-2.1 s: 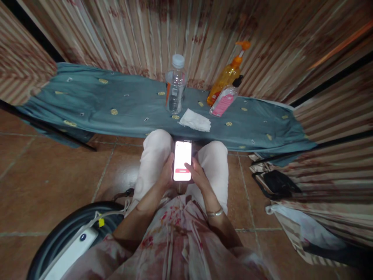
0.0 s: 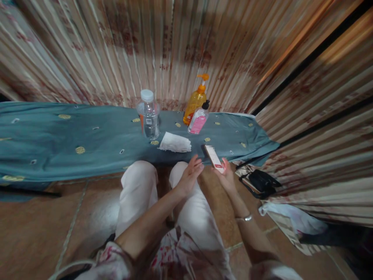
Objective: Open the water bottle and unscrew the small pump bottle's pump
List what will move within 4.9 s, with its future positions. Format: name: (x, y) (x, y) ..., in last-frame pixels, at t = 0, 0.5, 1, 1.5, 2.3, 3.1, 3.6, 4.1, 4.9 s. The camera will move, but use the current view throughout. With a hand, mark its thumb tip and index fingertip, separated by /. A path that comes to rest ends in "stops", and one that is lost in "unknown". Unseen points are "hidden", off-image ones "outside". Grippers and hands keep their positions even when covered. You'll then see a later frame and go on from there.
smartphone: (214, 159) (241, 140) (244, 137) (248, 135) stops
white bottle cap: (147, 96) (147, 96) (147, 96) (147, 96) (147, 96) (147, 96) (147, 99) (144, 96) (139, 88)
left hand: (204, 165)/(199, 155) (211, 153)/(209, 146) (202, 153)/(201, 146) (200, 154)/(198, 145) (166, 144)/(147, 128) (157, 123)/(125, 109) (158, 125)/(129, 109) unknown
right hand: (212, 167)/(222, 157) (236, 146)/(249, 141) unknown

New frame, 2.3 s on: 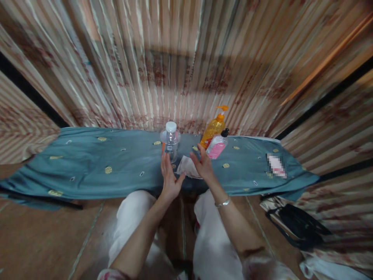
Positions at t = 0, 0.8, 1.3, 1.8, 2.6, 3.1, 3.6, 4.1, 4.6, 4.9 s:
white bottle cap: (171, 127) (171, 127) (171, 128) (171, 127) (170, 125) hidden hidden hidden (178, 148) (178, 148)
left hand: (186, 171)/(169, 154) (179, 150)/(152, 136) (179, 150)/(154, 135) unknown
right hand: (191, 152)/(195, 143) (185, 154)/(188, 148) (184, 154)/(187, 149) (180, 132)/(183, 128) (162, 128)/(170, 122) (166, 128)/(161, 124) (181, 149)/(180, 146) (179, 154)/(178, 153) (188, 155)/(189, 148) (211, 154)/(218, 149)

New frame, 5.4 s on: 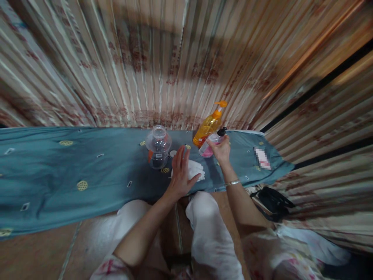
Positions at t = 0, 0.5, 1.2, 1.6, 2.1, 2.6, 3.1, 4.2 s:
small clear bottle with pink label: (210, 145) (204, 154) (191, 161) (191, 162) (189, 161) stops
black pump head: (222, 131) (219, 137) (200, 145) (199, 147) (197, 145) stops
left hand: (201, 174)/(189, 150) (204, 177)/(187, 148) (196, 171)/(189, 158) (196, 173)/(190, 159) (195, 171)/(188, 157) stops
right hand: (207, 140)/(223, 135) (203, 150)/(213, 141) (193, 148)/(195, 145) (195, 149)/(193, 145) (192, 150)/(194, 144) (191, 150)/(196, 143) (190, 149)/(196, 143) (191, 148)/(196, 147)

